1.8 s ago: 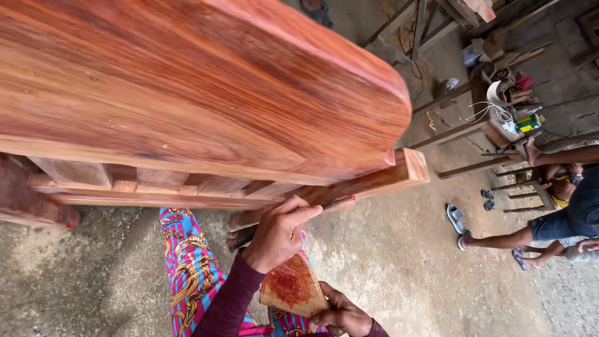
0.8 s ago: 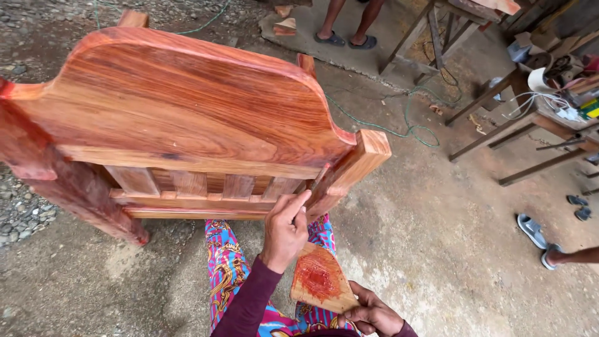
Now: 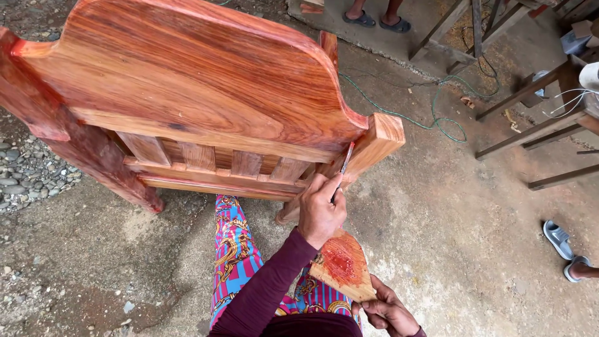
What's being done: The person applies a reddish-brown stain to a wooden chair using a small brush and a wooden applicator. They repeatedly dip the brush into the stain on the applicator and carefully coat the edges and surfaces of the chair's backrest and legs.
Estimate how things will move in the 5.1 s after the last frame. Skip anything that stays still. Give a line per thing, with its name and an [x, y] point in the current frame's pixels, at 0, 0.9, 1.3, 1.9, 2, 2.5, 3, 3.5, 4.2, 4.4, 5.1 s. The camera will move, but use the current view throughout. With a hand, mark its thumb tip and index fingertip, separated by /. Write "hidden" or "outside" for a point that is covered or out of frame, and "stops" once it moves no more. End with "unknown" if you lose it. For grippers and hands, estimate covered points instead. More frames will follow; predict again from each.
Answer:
thin metal chisel with black handle: [333, 195] [337, 199] [336, 198] [330, 199] [329, 191] [311, 187] [318, 193] [316, 177] [317, 181] [319, 175] [350, 140]
wedge-shaped wooden palette with red stain: [343, 265] [385, 259] [384, 259] [403, 253] [413, 249] [419, 246] [413, 247] [501, 182] [420, 65] [394, 65] [470, 127]
left hand: [338, 192]/[340, 174] [341, 194]/[340, 178] [342, 197]/[342, 180] [335, 196]/[335, 179] [335, 193]/[337, 173] [322, 185]/[326, 166] [331, 189]/[333, 172] [322, 175]/[330, 161] [327, 170]/[330, 155] [326, 170]/[331, 155] [395, 145]/[398, 131]
right hand: [367, 308]/[360, 273] [405, 303]/[396, 276] [404, 302]/[395, 274] [422, 303]/[413, 274] [428, 301]/[420, 272] [434, 301]/[424, 270] [428, 300]/[420, 272] [477, 252]/[470, 220] [407, 142]/[410, 99] [386, 138]/[389, 98] [425, 182]/[453, 159]

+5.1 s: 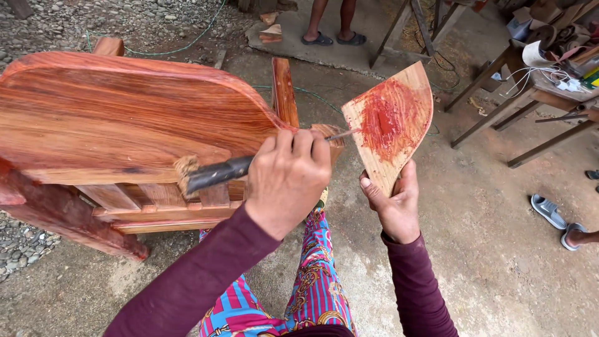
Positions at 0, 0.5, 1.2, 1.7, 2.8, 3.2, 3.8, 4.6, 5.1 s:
thin metal chisel with black handle: [270, 157] [301, 135] [307, 177] [258, 199] [242, 179] [239, 171] [232, 175] [233, 170] [237, 178]
wedge-shaped wooden palette with red stain: [390, 122] [392, 129] [390, 129] [397, 157] [396, 208] [394, 215] [394, 219] stops
left hand: [312, 153]/[310, 141] [348, 140]/[341, 135] [351, 176]/[345, 172] [267, 205]/[281, 178] [261, 182]/[274, 161] [259, 174]/[272, 158] [255, 177]/[266, 162] [261, 178]/[268, 155] [260, 179]/[268, 160]
right hand: [364, 180]/[386, 153] [371, 186]/[392, 161] [372, 186]/[391, 160] [396, 212]/[399, 178] [405, 263]/[399, 233] [402, 268]/[396, 240] [404, 274]/[397, 241] [401, 273]/[395, 241] [401, 275]/[393, 245]

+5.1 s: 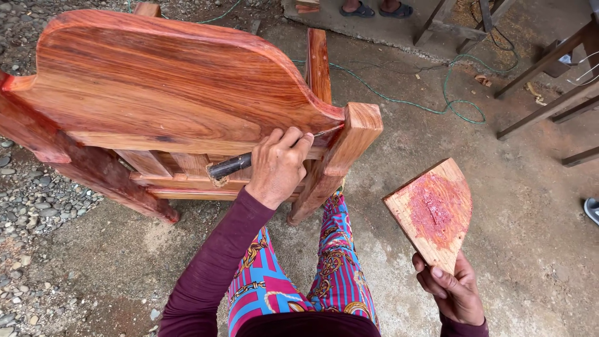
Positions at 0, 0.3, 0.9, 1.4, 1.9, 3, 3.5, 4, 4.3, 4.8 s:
thin metal chisel with black handle: [275, 152] [273, 143] [271, 163] [317, 177] [332, 182] [331, 183] [282, 167] [280, 144] [279, 144] [276, 148]
wedge-shaped wooden palette with red stain: [432, 211] [433, 209] [433, 208] [435, 210] [439, 213] [443, 219] [444, 219] [441, 219] stops
left hand: [298, 155]/[308, 136] [295, 153]/[308, 133] [293, 164]/[304, 146] [319, 174]/[320, 160] [337, 168]/[335, 154] [337, 166]/[337, 156] [292, 159]/[299, 145] [294, 146]/[309, 129] [293, 144]/[308, 129] [289, 152]/[305, 136]

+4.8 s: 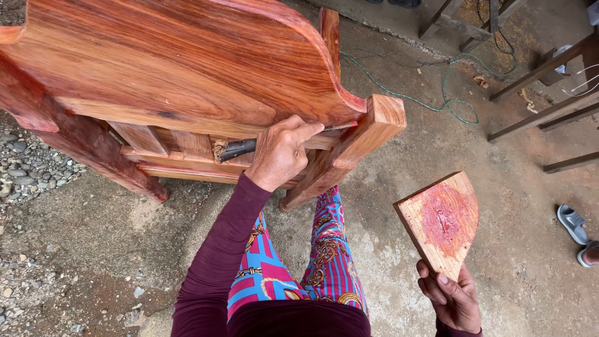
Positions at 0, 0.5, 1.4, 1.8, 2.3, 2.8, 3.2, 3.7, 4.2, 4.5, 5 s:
thin metal chisel with black handle: [286, 138] [292, 142] [296, 122] [297, 122] [316, 159] [331, 157] [332, 154] [329, 155] [325, 159] [313, 160] [323, 160]
wedge-shaped wooden palette with red stain: [440, 221] [439, 224] [446, 227] [451, 225] [508, 75] [419, 28] stops
left hand: [300, 143]/[318, 127] [306, 145]/[324, 123] [325, 134]/[343, 116] [323, 136]/[343, 116] [328, 153]/[336, 137] [339, 154]/[342, 137] [339, 154]/[342, 138] [339, 153]/[343, 139] [336, 156]/[340, 142] [321, 155]/[330, 137] [328, 159]/[337, 140]
right hand: [444, 277]/[436, 247] [442, 280]/[435, 249] [448, 284]/[440, 253] [452, 281]/[446, 250] [461, 147]/[476, 106] [388, 98]/[403, 68] [385, 99]/[400, 63] stops

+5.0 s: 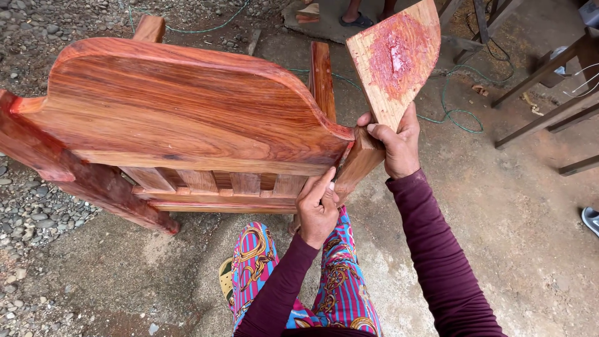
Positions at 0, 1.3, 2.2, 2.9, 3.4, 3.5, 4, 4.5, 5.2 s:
thin metal chisel with black handle: [322, 187] [314, 193] [288, 185] [289, 173] [285, 175] [287, 174] [282, 162] [286, 174] [317, 179]
left hand: [328, 186]/[334, 167] [319, 193]/[324, 169] [310, 185]/[322, 159] [309, 176]/[325, 156] [307, 177]/[322, 157] [307, 177]/[323, 157] [307, 170]/[322, 150] [303, 178]/[318, 158] [325, 173]/[332, 159]

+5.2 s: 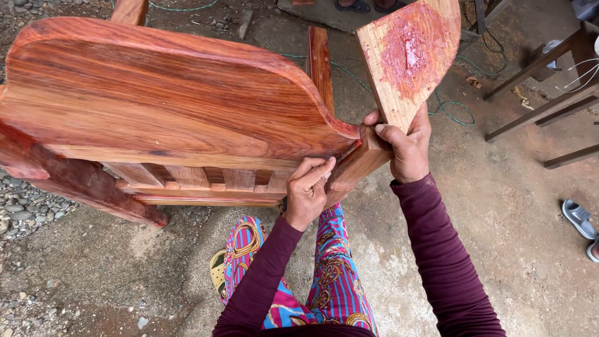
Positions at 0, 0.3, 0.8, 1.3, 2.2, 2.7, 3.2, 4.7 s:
thin metal chisel with black handle: [316, 178] [318, 178] [298, 186] [341, 89] [317, 123] [279, 176] [287, 164] [286, 164]
wedge-shaped wooden palette with red stain: [409, 54] [408, 55] [416, 48] [425, 49] [422, 52] [417, 56] [419, 58] [420, 61]
left hand: [325, 172]/[333, 157] [329, 176]/[336, 161] [303, 184]/[322, 162] [401, 89]/[393, 87] [377, 124]/[373, 114] [310, 187]/[326, 160] [324, 170]/[335, 151] [325, 170]/[334, 150]
right hand: [383, 129]/[397, 90] [381, 128]/[396, 88] [388, 126]/[406, 83] [387, 125]/[411, 88] [385, 126]/[413, 91] stops

